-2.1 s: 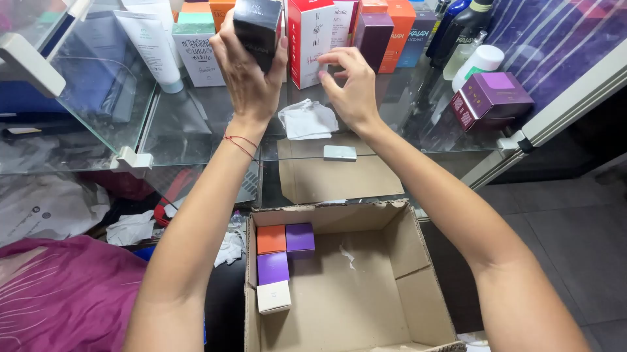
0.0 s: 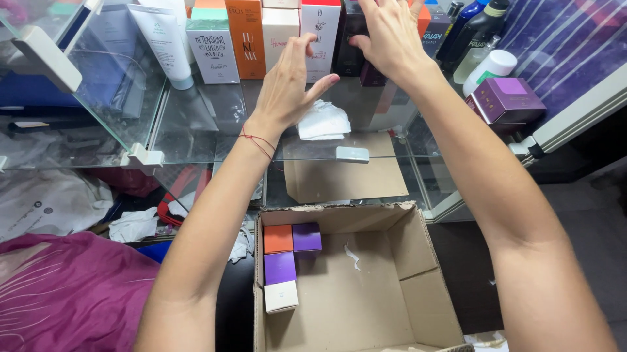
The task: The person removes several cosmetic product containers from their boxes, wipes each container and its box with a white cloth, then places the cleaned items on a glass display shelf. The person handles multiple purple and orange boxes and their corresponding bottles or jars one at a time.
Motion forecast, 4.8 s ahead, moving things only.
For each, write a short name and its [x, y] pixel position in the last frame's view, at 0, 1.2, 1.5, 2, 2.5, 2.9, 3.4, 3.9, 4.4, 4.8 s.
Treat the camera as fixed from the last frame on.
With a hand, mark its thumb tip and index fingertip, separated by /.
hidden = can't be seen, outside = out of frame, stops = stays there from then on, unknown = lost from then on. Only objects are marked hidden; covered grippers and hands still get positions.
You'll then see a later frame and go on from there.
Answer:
cream Kaiak box: [281, 297] [284, 312] [287, 312] [352, 228] [369, 82] [347, 90] [338, 93] [341, 84] stops
left hand: [336, 74]/[315, 35] [298, 99]/[301, 128] [299, 99]/[301, 129] [328, 122]/[332, 123] [325, 112]/[320, 123] [350, 114]/[356, 62] [337, 103]/[350, 65] [335, 102]/[349, 72] [339, 100]/[352, 74] [342, 101]/[354, 59]

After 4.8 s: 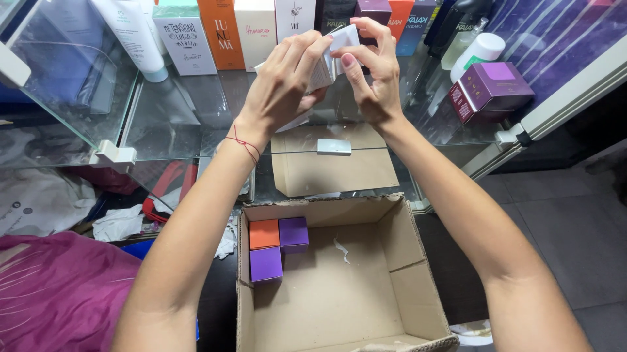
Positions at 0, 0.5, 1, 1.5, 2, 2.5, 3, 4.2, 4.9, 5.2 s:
cream Kaiak box: [321, 65] [314, 55] [315, 54] [315, 56] [314, 58] [270, 30] [229, 40] [225, 62] stops
bluish perfume bottle with pale cap: hidden hidden hidden hidden [342, 55] [371, 71] [348, 79] [354, 62] stops
white cloth: [296, 120] [296, 120] [296, 120] [296, 120] [296, 120] [296, 120] [296, 120] [307, 58] [310, 69] [326, 79]
left hand: [321, 85]/[330, 37] [319, 81]/[331, 36] [323, 69]/[341, 41] [320, 71]/[342, 45] [318, 80]/[326, 35] [286, 43]/[251, 7] [260, 43]/[203, 13] [306, 74]/[300, 61] [305, 79]/[302, 55] [316, 93]/[318, 72]
right hand: [344, 58]/[333, 57] [335, 63]/[346, 69] [332, 70]/[335, 59] [328, 78]/[329, 58] [354, 56]/[354, 39] [393, 29]/[388, 24] [351, 51]/[356, 39] [317, 75]/[315, 60] [309, 80]/[322, 42] [331, 67]/[331, 48]

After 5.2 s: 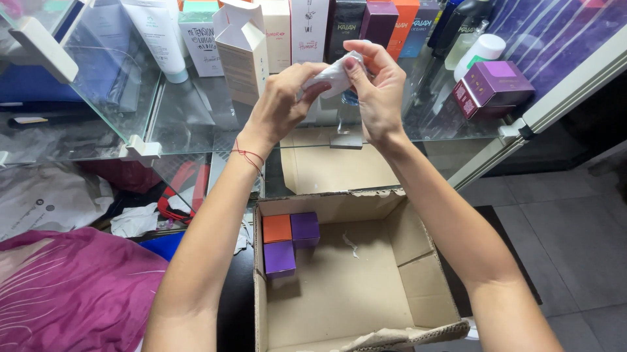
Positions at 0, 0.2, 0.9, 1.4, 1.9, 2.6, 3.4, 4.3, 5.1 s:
bluish perfume bottle with pale cap: [352, 90] [352, 90] [352, 90] [359, 71] [352, 61] [362, 56] [353, 60] [354, 50] [351, 51]
white cloth: [336, 76] [342, 84] [341, 84] [389, 56] [368, 61] [387, 45] [380, 44] [377, 48] [361, 68]
left hand: [327, 89]/[330, 69] [333, 94]/[327, 93] [339, 97]/[327, 69] [370, 96]/[348, 47] [364, 79]/[349, 56] [368, 67]/[368, 40] [351, 49]/[358, 42] [337, 35]/[361, 44] [339, 38]/[360, 51]
right hand: [342, 64]/[342, 47] [342, 68]/[344, 45] [340, 89]/[338, 75] [381, 57]/[380, 46] [363, 74]/[354, 54] [388, 53]/[380, 39] [381, 55]/[375, 38] [371, 58]/[368, 43] [370, 61]/[365, 45]

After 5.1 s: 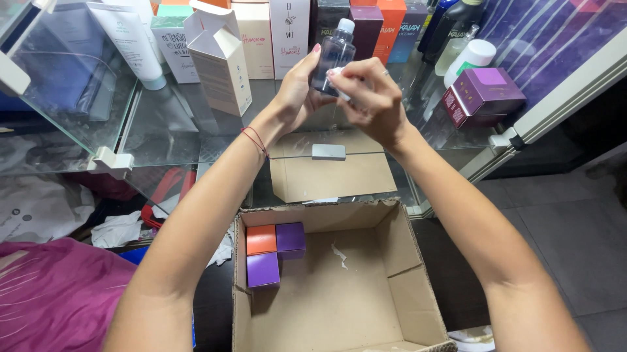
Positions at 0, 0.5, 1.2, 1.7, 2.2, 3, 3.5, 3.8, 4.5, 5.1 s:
cream Kaiak box: [220, 71] [220, 71] [220, 71] [220, 71] [220, 71] [220, 71] [220, 71] [224, 58] [277, 81] [276, 87]
bluish perfume bottle with pale cap: [333, 61] [337, 69] [343, 73] [326, 43] [316, 49] [332, 53] [343, 71] [350, 56] [316, 66] [298, 72]
white cloth: [338, 82] [351, 66] [351, 60] [332, 77] [316, 91] [330, 104] stops
left hand: [320, 48]/[342, 61] [329, 56]/[349, 53] [323, 45]/[357, 46] [311, 41]/[328, 38] [301, 31]/[334, 42] [344, 63]/[326, 18] [346, 88]/[309, 25] [265, 59]/[213, 36] [275, 80]/[279, 36] [281, 92]/[287, 42]
right hand: [351, 72]/[344, 56] [349, 76]/[342, 57] [351, 71]/[342, 49] [325, 105]/[304, 86] [319, 100]/[307, 99] [333, 92]/[343, 49] [328, 92]/[352, 54] [337, 73]/[368, 37] [300, 87]/[335, 54] [291, 87]/[305, 57]

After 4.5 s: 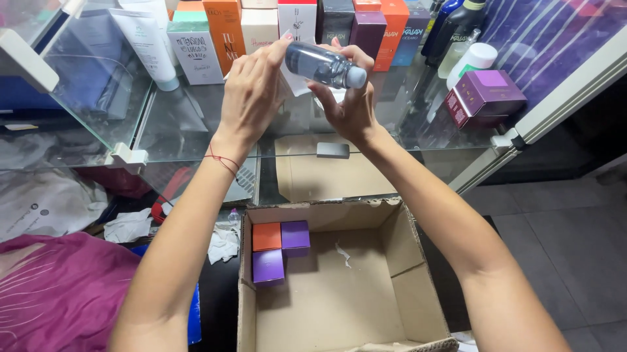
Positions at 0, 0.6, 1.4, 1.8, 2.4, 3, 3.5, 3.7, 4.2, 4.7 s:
cream Kaiak box: [284, 78] [282, 84] [284, 74] [278, 75] [277, 73] [296, 83] [296, 89] [290, 82] [275, 72] [286, 63]
bluish perfume bottle with pale cap: [321, 65] [304, 70] hidden hidden hidden hidden hidden hidden hidden hidden
white cloth: [331, 97] [331, 97] [331, 97] [331, 97] [331, 97] [319, 56] [291, 75] [281, 84] [280, 123] [280, 110]
left hand: [282, 78]/[287, 36] [287, 90]/[295, 41] [290, 87]/[282, 58] [296, 87]/[271, 43] [301, 80]/[270, 39] [310, 117]/[291, 70] [309, 116]/[294, 80] [303, 109]/[292, 74] [274, 67]/[283, 69] [258, 52]/[287, 53]
right hand: [306, 84]/[340, 53] [297, 84]/[311, 56] [301, 79]/[309, 55] [286, 100]/[282, 80] [309, 82]/[316, 50] [332, 61]/[326, 42] [315, 92]/[293, 67] [303, 92]/[284, 70] [301, 132]/[276, 118] [301, 115]/[279, 97]

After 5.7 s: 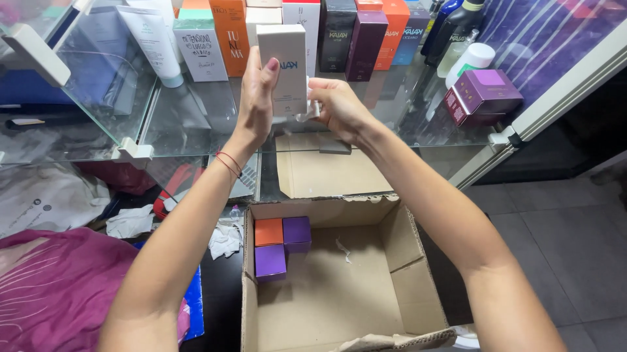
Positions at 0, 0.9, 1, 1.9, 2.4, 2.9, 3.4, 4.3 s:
cream Kaiak box: [284, 70] [298, 70] [287, 62] [283, 71] [303, 65] [412, 45] [409, 66] [395, 54]
white cloth: [311, 108] [341, 53] [322, 90] [330, 99] [306, 127] [317, 125] stops
left hand: [275, 63]/[282, 55] [292, 70]/[288, 47] [285, 73]/[267, 44] [288, 72]/[260, 42] [306, 80]/[280, 44] [336, 135]/[311, 114] [327, 123]/[310, 114] [326, 120]/[311, 113]
right hand: [308, 96]/[291, 91] [356, 53]/[334, 39] [332, 83]/[312, 80] [330, 82]/[320, 87] [290, 102]/[295, 59] [390, 67]/[415, 46] [400, 88]/[417, 65] [386, 83]/[394, 58]

